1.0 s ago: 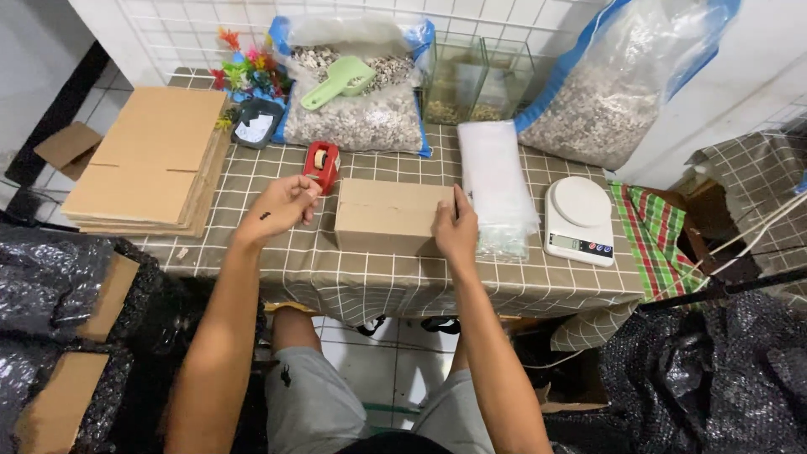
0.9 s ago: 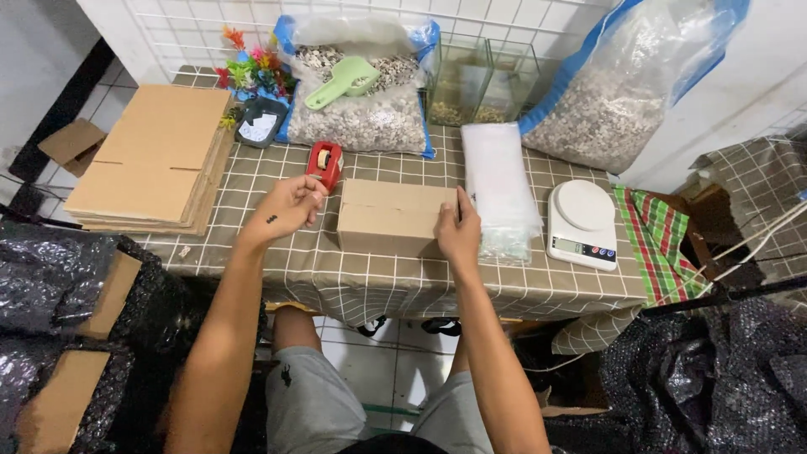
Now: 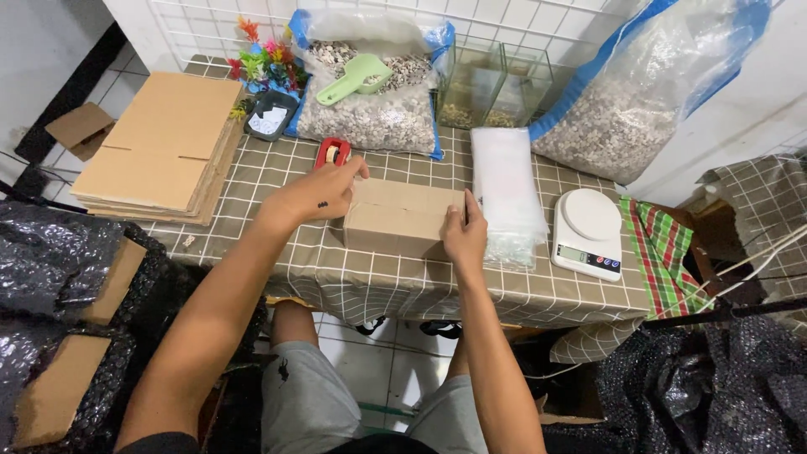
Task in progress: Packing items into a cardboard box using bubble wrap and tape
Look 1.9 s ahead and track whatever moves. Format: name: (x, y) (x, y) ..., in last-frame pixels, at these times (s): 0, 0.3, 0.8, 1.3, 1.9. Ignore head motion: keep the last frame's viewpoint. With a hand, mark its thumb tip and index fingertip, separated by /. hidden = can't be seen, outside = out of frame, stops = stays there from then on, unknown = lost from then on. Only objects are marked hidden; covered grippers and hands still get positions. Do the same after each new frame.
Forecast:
strip of clear tape: hidden hidden (344, 172) (343, 184) (351, 192)
left hand: (345, 193)/(361, 182) (349, 195)/(357, 183) (346, 183)/(338, 181) (334, 180)/(340, 192) (349, 191)/(348, 201)

